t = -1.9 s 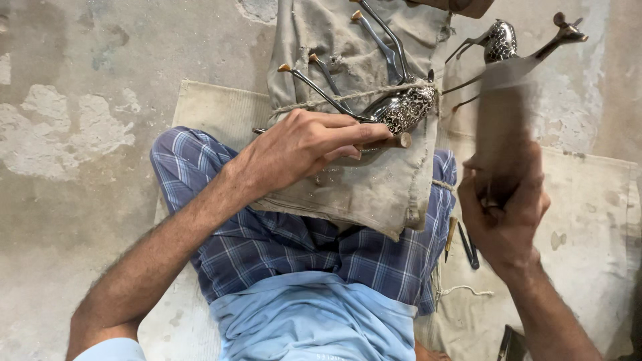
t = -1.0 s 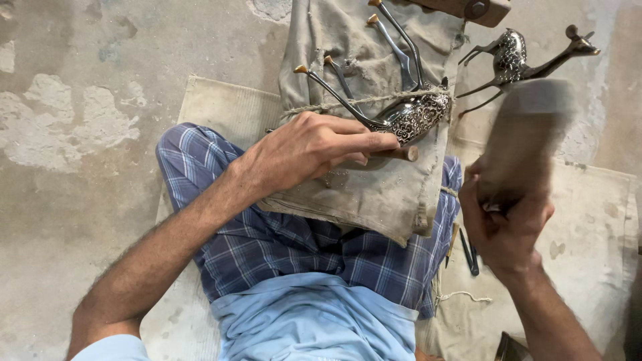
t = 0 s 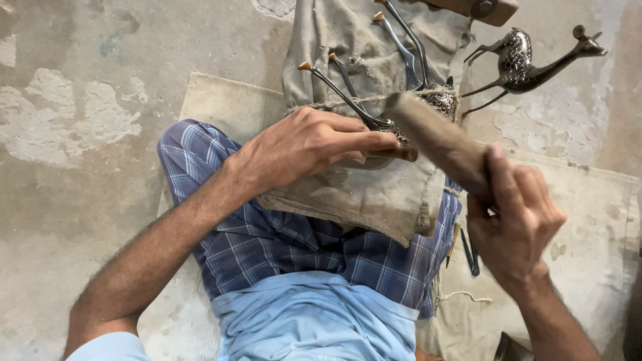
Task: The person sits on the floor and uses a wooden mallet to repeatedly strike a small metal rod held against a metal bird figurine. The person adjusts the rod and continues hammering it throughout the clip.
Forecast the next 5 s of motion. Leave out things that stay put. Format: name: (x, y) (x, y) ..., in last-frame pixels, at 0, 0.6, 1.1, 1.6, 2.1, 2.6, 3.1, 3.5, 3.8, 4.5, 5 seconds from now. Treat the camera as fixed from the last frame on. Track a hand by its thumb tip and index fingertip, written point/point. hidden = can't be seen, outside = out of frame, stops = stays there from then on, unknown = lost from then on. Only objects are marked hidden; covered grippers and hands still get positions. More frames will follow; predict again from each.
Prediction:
wooden mallet stick: (459, 157) (476, 180) (464, 169) (479, 176) (498, 178) (462, 179) (457, 170) (516, 203) (486, 169) (474, 174) (529, 170)
small metal rod punch: (391, 153) (390, 155) (389, 155) (386, 155) (385, 154) (384, 151) (383, 150) (382, 151) (379, 132) (381, 141) (381, 138)
left hand: (358, 157)/(399, 141) (346, 155)/(397, 145) (346, 153)/(390, 145) (345, 152)/(391, 142) (345, 153)/(390, 140) (338, 144)/(387, 138) (338, 144)/(384, 138) (340, 151)/(386, 138) (349, 150)/(381, 121) (348, 155)/(384, 132) (345, 151)/(385, 126)
right hand: (481, 179)/(497, 155) (479, 189)/(492, 172) (483, 189)/(498, 166) (489, 194)/(513, 166) (481, 190)/(519, 169) (475, 196)/(490, 168) (478, 190)/(495, 165) (484, 196)/(502, 176) (468, 208)/(513, 160) (488, 197)/(508, 169) (486, 196)/(530, 172)

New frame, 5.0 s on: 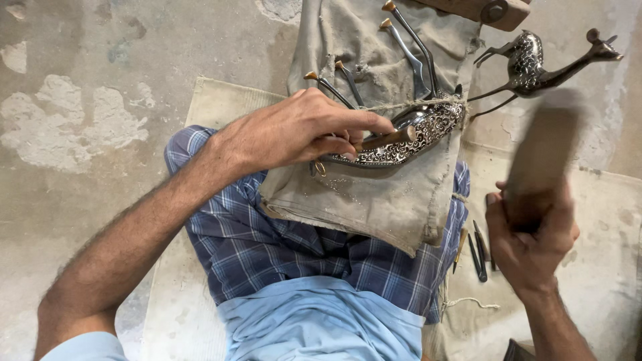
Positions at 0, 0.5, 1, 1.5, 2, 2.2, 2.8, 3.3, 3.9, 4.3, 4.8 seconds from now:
wooden mallet stick: (537, 170) (520, 171) (491, 173) (559, 181) (496, 215) (464, 227) (468, 247) stops
small metal rod punch: (385, 140) (386, 137) (385, 138) (385, 138) (269, 36) (274, 62) (286, 126) (291, 129) (368, 72) (416, 134) (416, 111)
patterned metal deer figurine: (417, 134) (417, 134) (417, 134) (417, 134) (417, 134) (417, 134) (444, 132) (428, 133) (451, 119) (465, 150) (340, 159)
twine rope: (393, 106) (393, 106) (393, 106) (393, 106) (393, 106) (393, 106) (455, 95) (436, 98) (552, 71) (549, 103) (472, 124)
left hand: (348, 154)/(388, 128) (349, 150)/(390, 126) (349, 158)/(387, 132) (348, 157)/(387, 128) (275, 75)/(269, 29) (276, 80)/(293, 71) (308, 153)/(314, 109) (308, 154)/(310, 120) (373, 110)/(369, 76) (389, 155)/(413, 105) (426, 224)/(431, 205)
right hand: (494, 196)/(540, 172) (484, 200)/(527, 166) (487, 208)/(516, 166) (498, 202)/(567, 177) (475, 229)/(504, 202) (453, 224)/(472, 205) (460, 200)/(465, 187) (485, 102)/(492, 84) (522, 65)/(503, 61) (509, 85)/(500, 59) (477, 96)/(469, 76)

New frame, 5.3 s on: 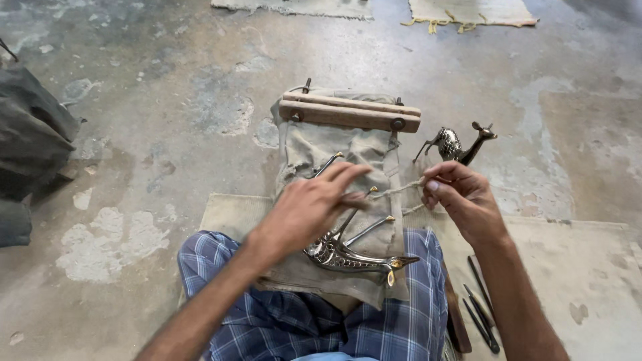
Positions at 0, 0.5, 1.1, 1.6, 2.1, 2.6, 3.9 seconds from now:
wooden mallet stick: (453, 309) (453, 309) (453, 309) (453, 309) (444, 311) (435, 313) (467, 252)
small metal rod punch: (351, 202) (265, 191) (254, 166) (232, 196) (187, 237) (265, 230) (344, 240)
patterned metal deer figurine: (329, 251) (319, 243) (316, 227) stops
twine rope: (386, 193) (336, 208) (341, 179) (351, 200) (352, 203) (341, 199) (341, 199)
left hand: (348, 208)/(357, 187) (288, 191)/(290, 188) (269, 165)/(266, 167) (250, 194)/(253, 193) (213, 235)/(211, 226) (276, 237)/(273, 226) (344, 257)/(344, 226)
right hand: (433, 184)/(427, 177) (401, 280)/(384, 256) (443, 242)/(442, 245) (453, 264)/(446, 271) (444, 258)/(437, 255) (436, 313)/(433, 302) (426, 284)/(435, 274)

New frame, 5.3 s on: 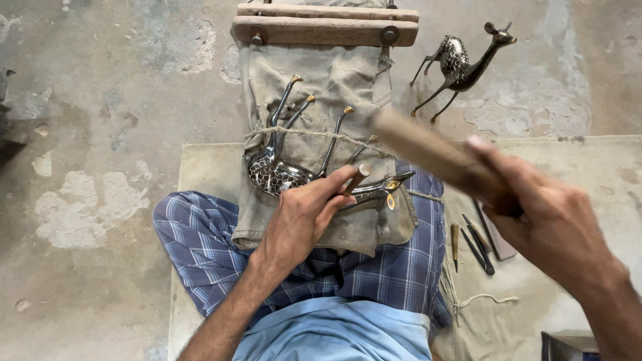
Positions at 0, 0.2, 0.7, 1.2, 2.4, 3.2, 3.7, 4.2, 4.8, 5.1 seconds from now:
wooden mallet stick: (471, 172) (473, 175) (475, 191) (470, 201) (509, 168) (522, 158) (517, 158) (508, 167) (532, 143) (524, 151)
small metal rod punch: (354, 180) (356, 180) (355, 184) (360, 182) (380, 165) (385, 166) stops
left hand: (349, 202)/(352, 166) (350, 201)/(354, 165) (349, 204)/(357, 162) (352, 201)/(361, 166) (374, 187)/(380, 149) (375, 192)/(382, 153) (375, 190)/(382, 151) (374, 191)/(379, 153) (375, 193)/(383, 156) (376, 194)/(386, 156)
right hand: (476, 197)/(475, 146) (479, 200)/(474, 151) (478, 207)/(470, 165) (482, 220)/(481, 176) (511, 184)/(505, 137) (521, 193)/(534, 132) (520, 190)/(528, 140) (515, 193)/(522, 142) (522, 191)/(532, 140) (517, 201)/(521, 147)

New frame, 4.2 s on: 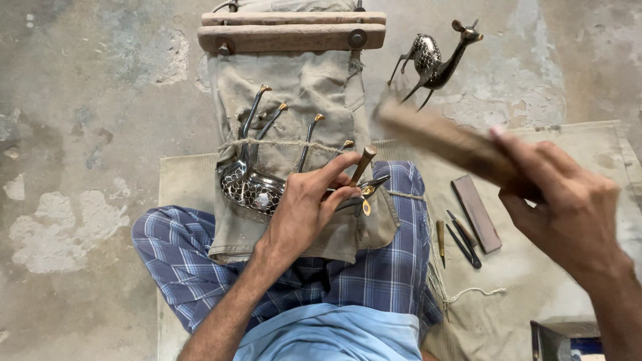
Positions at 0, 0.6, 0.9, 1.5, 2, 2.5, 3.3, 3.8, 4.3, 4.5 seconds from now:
wooden mallet stick: (487, 160) (509, 135) (503, 143) (483, 172) (483, 175) (471, 175) (479, 154) (483, 155) (479, 178) (479, 180)
right hand: (496, 185)/(498, 135) (503, 184)/(508, 132) (500, 193)/(499, 139) (499, 190)/(492, 144) (502, 187)/(496, 144) (481, 204)/(474, 153) (494, 192)/(499, 139) (500, 196)/(491, 151) (496, 202)/(491, 155) (492, 206)/(491, 155)

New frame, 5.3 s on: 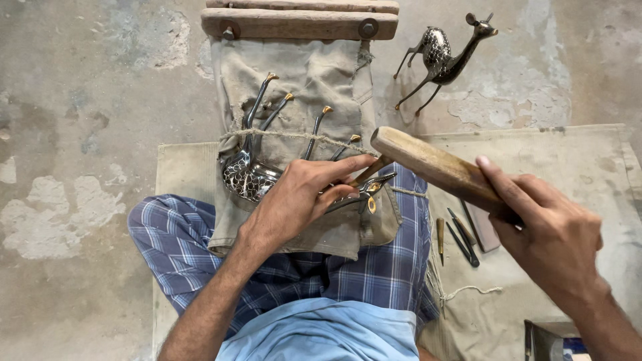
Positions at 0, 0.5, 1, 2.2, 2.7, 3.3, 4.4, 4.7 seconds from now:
wooden mallet stick: (471, 183) (477, 181) (491, 179) (484, 183) (476, 184) (470, 187) (497, 160) (502, 157)
right hand: (488, 212)/(492, 163) (483, 211)/(495, 160) (488, 209)/(505, 159) (496, 207)/(501, 164) (491, 217)/(499, 168) (487, 214)/(499, 166) (483, 211)/(485, 159) (490, 198)/(507, 149)

